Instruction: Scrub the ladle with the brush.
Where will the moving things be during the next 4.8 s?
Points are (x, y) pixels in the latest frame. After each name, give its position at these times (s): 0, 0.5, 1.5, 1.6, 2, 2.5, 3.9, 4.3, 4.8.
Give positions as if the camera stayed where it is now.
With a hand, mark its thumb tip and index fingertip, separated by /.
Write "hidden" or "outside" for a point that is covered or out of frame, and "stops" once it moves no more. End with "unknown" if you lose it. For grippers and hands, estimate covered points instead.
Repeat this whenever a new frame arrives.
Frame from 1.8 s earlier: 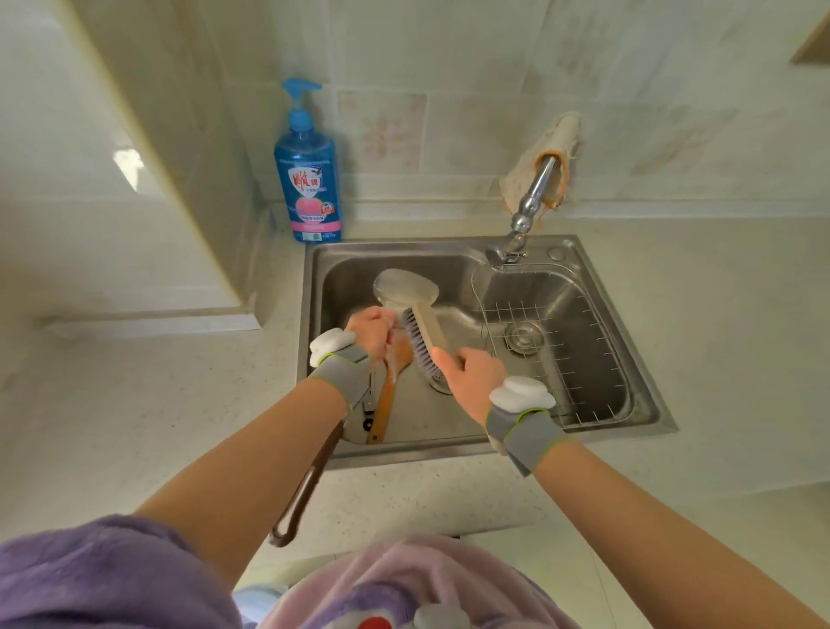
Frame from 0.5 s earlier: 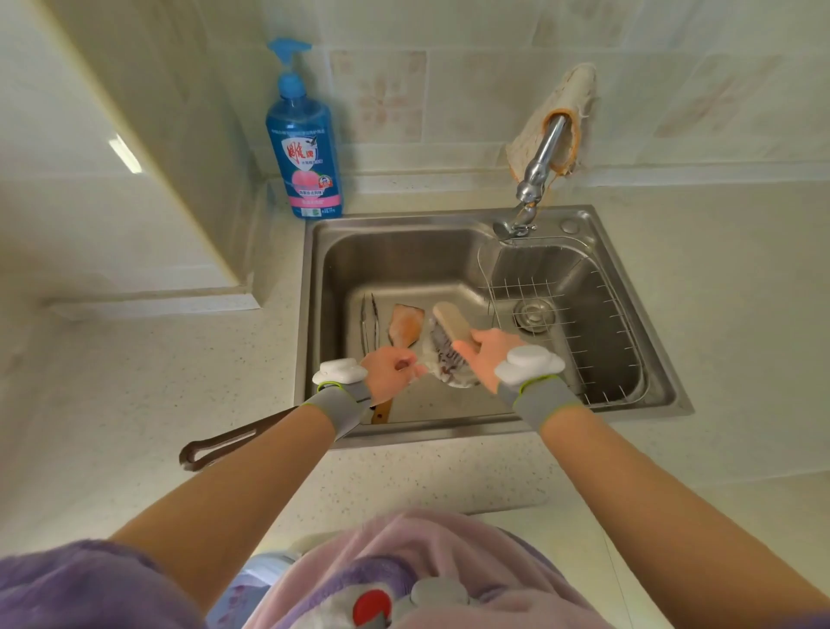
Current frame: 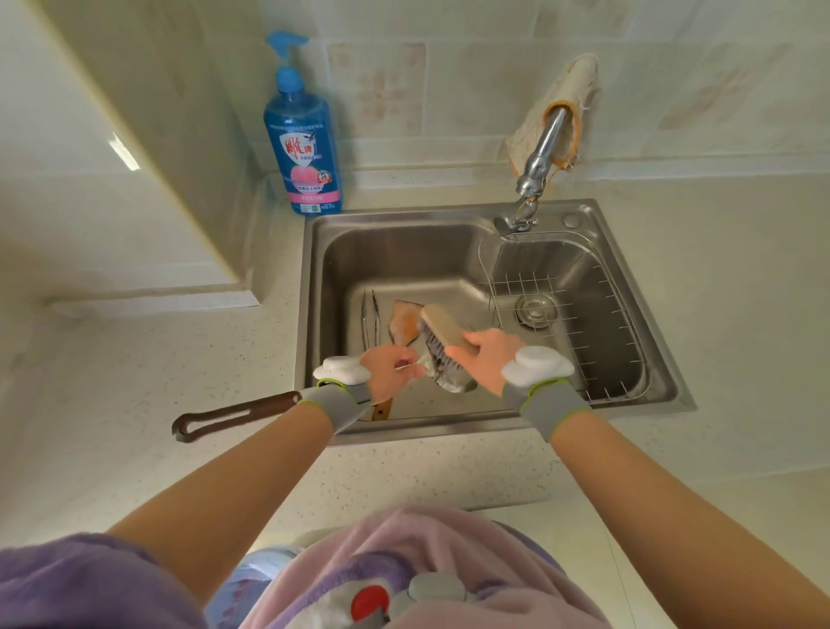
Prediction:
steel ladle with brown handle: (311, 394) (343, 392) (399, 330) (400, 331) (411, 341) (410, 336) (316, 373) (329, 373) (330, 378)
beige scrub brush: (449, 337) (452, 339) (466, 316) (456, 317) (448, 317) (476, 340) (463, 325) (476, 348) (474, 347)
left hand: (423, 362)/(417, 370) (423, 357)/(419, 371) (395, 336)/(402, 349) (396, 333)/(402, 345) (413, 339)/(407, 361) (409, 338)/(401, 361) (383, 357)/(389, 360) (412, 363)/(399, 368) (417, 365)/(405, 376)
right hand: (453, 346)/(462, 342) (456, 350)/(468, 352) (458, 327)/(476, 310) (454, 328)/(471, 315) (447, 326)/(460, 319) (474, 343)/(481, 363) (461, 337)/(477, 319) (474, 360)/(492, 355) (470, 358)/(484, 354)

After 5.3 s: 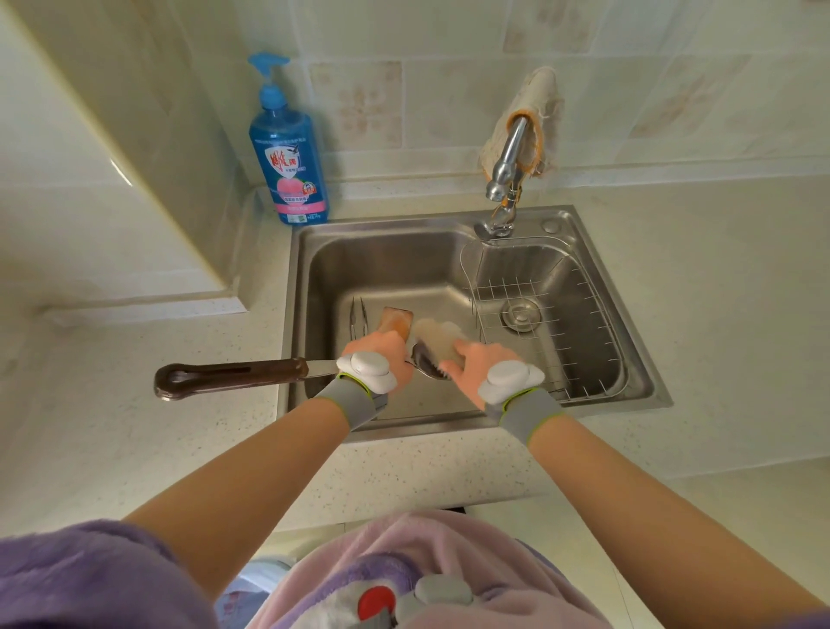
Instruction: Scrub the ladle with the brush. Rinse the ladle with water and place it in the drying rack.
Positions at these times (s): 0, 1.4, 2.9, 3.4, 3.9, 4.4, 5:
steel ladle with brown handle: (320, 368) (320, 361) (340, 380) (380, 347) (397, 337) (375, 370) (389, 365)
beige scrub brush: (442, 348) (443, 338) (444, 334) (420, 337) (417, 335) (377, 336) (390, 324)
left hand: (405, 357)/(398, 355) (397, 339)/(395, 338) (392, 351)/(389, 356) (370, 310)/(379, 302) (407, 333)/(413, 320) (381, 371)/(390, 350) (387, 374)/(403, 359)
right hand: (444, 360)/(456, 348) (451, 350)/(462, 333) (448, 345)/(458, 328) (397, 347)/(403, 364) (389, 360)/(396, 360) (384, 347)/(386, 317) (395, 333)/(401, 318)

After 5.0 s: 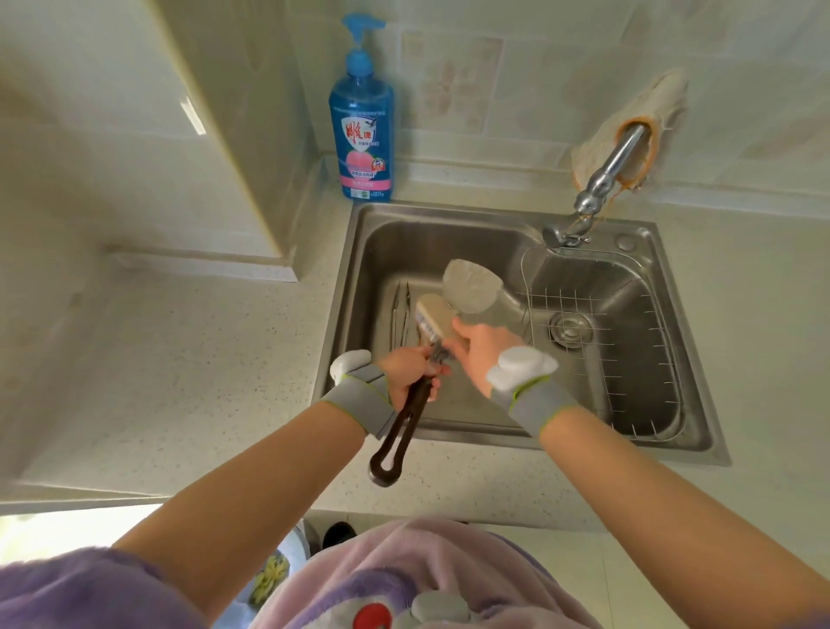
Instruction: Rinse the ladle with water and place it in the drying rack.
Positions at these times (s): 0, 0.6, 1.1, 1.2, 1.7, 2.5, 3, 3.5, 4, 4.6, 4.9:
steel ladle with brown handle: (433, 366) (494, 325) (536, 286) (539, 280) (545, 267) (536, 271) (536, 271) (537, 290) (507, 337) (469, 339) (483, 323)
beige scrub brush: (442, 324) (555, 302) (563, 238) (559, 237) (549, 241) (539, 243) (535, 242) (551, 259) (546, 307) (534, 306) (548, 297)
chrome faucet handle: hidden (593, 217) (604, 212) (602, 212) (603, 211) (602, 210) (602, 209) (607, 204) (607, 204) hidden hidden
left hand: (430, 374)/(448, 362) (498, 330)/(506, 320) (545, 288)/(565, 282) (547, 279)/(568, 274) (551, 262)/(568, 256) (538, 262)/(556, 257) (538, 262)/(556, 256) (539, 283)/(553, 278) (515, 343)/(529, 341) (458, 349)/(465, 359) (486, 319)/(461, 339)
right hand: (447, 336)/(454, 320) (568, 324)/(582, 284) (602, 253)/(591, 235) (599, 248)/(587, 241) (592, 243)/(580, 237) (583, 247)/(569, 238) (582, 247)/(566, 238) (583, 270)/(572, 234) (562, 329)/(569, 302) (540, 336)/(552, 313) (548, 321)/(563, 304)

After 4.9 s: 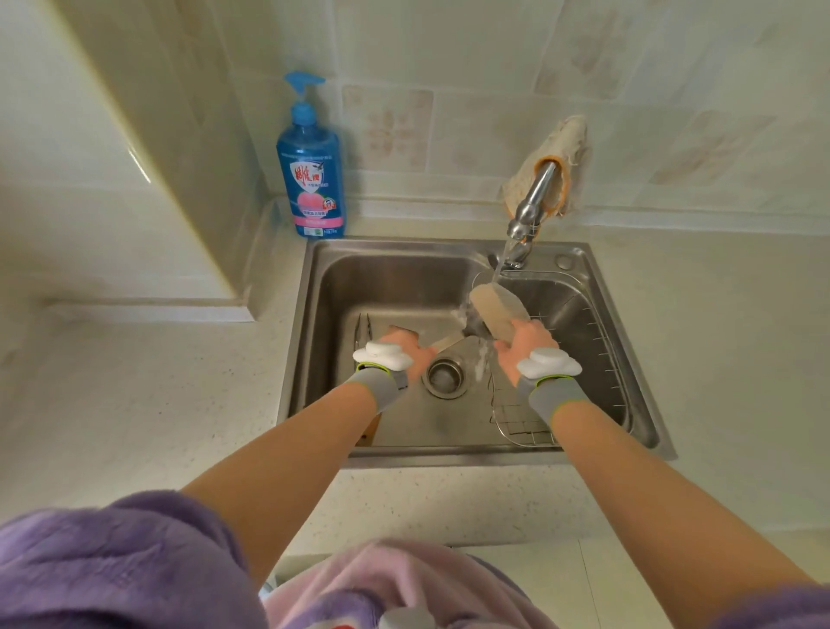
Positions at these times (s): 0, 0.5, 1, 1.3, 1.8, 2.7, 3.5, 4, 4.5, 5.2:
steel ladle with brown handle: (438, 346) (424, 333) (422, 341) (417, 341) (415, 339) (406, 341) (393, 366) (388, 397) (426, 327) (430, 333)
beige scrub brush: (497, 316) (471, 315) (475, 325) (472, 326) (469, 326) (495, 329) (474, 376) (437, 377) (499, 351) (490, 308)
left hand: (441, 341)/(419, 363) (422, 332)/(407, 346) (420, 344)/(402, 363) (420, 344)/(393, 365) (409, 345)/(391, 364) (404, 347)/(385, 367) (384, 369)/(381, 380) (398, 400)/(409, 389) (431, 330)/(426, 343) (439, 329)/(424, 347)
right hand: (499, 339)/(511, 322) (491, 329)/(486, 324) (491, 345)/(493, 329) (486, 348)/(491, 325) (485, 351)/(489, 324) (506, 352)/(507, 329) (473, 358)/(465, 369) (413, 370)/(414, 370) (492, 344)/(491, 375) (502, 317)/(503, 313)

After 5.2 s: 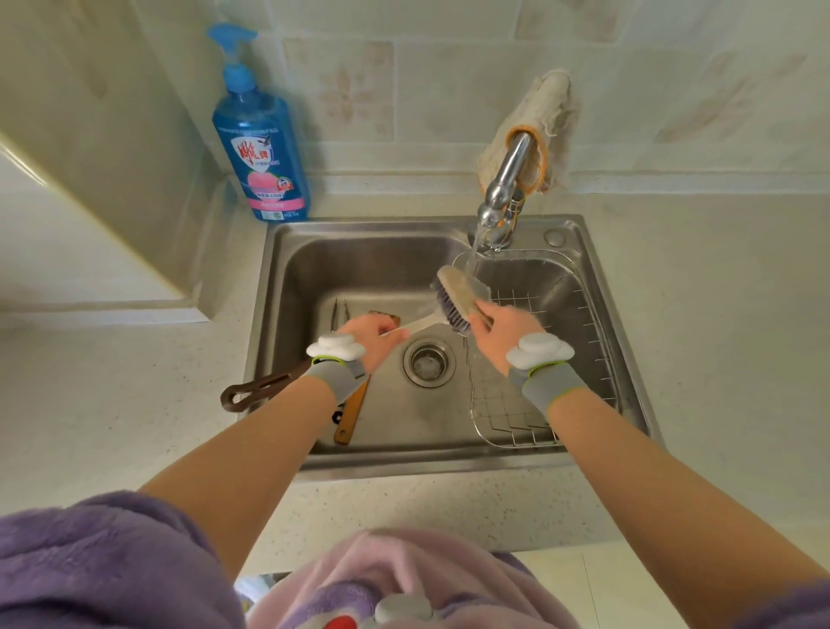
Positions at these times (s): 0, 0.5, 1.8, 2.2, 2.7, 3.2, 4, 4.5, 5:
steel ladle with brown handle: (399, 331) (373, 337) (391, 358) (379, 344) (379, 327) (384, 342) (389, 343) (412, 320) (480, 311)
beige scrub brush: (464, 301) (444, 304) (472, 318) (451, 311) (473, 295) (472, 297) (451, 303) (479, 293) (523, 297)
left hand: (408, 326)/(393, 345) (392, 328)/(382, 349) (410, 350)/(387, 374) (402, 338)/(381, 355) (392, 321)/(383, 347) (403, 335)/(383, 356) (409, 337)/(390, 359) (408, 328)/(407, 350) (471, 310)/(464, 292)
right hand: (477, 312)/(480, 305) (457, 318)/(460, 307) (477, 333)/(484, 340) (463, 325)/(469, 331) (474, 312)/(484, 300) (474, 314)/(481, 307) (464, 321)/(471, 304) (487, 314)/(492, 294) (528, 309)/(533, 300)

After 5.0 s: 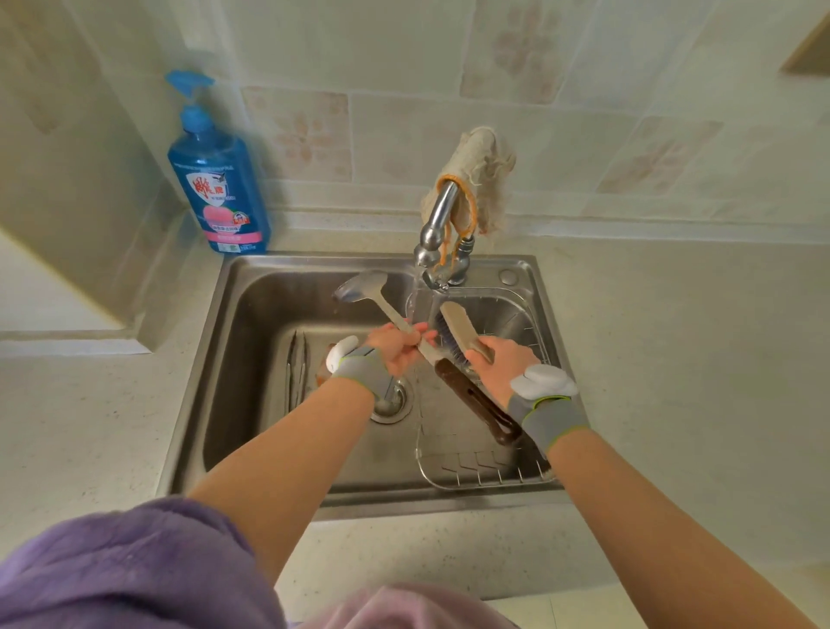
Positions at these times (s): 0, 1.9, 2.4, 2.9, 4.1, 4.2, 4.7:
steel ladle with brown handle: (425, 348) hidden (352, 346) (340, 335) (370, 372) (361, 378) (366, 412)
beige scrub brush: (464, 335) (425, 331) (433, 331) (417, 332) (411, 340) (435, 345) (475, 357)
right hand: (467, 347)/(475, 338) (439, 364)/(441, 343) (438, 336)/(440, 350) (421, 336)/(427, 351) (420, 351)/(423, 345) (434, 348)/(435, 359) (475, 353)/(478, 371)

